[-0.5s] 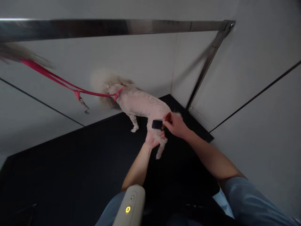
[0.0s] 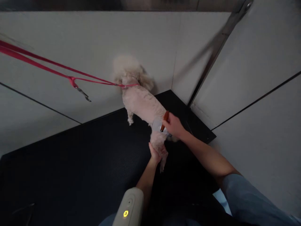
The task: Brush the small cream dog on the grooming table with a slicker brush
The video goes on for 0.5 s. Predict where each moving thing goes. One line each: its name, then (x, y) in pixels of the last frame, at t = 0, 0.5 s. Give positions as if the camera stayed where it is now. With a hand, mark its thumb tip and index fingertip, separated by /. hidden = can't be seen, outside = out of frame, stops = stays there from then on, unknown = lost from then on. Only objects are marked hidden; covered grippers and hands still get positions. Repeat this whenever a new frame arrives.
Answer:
slicker brush with brown handle: (163, 124) (165, 144)
left hand: (150, 139)/(163, 138) (150, 133)/(155, 136)
right hand: (161, 126)/(161, 126) (172, 141)/(173, 140)

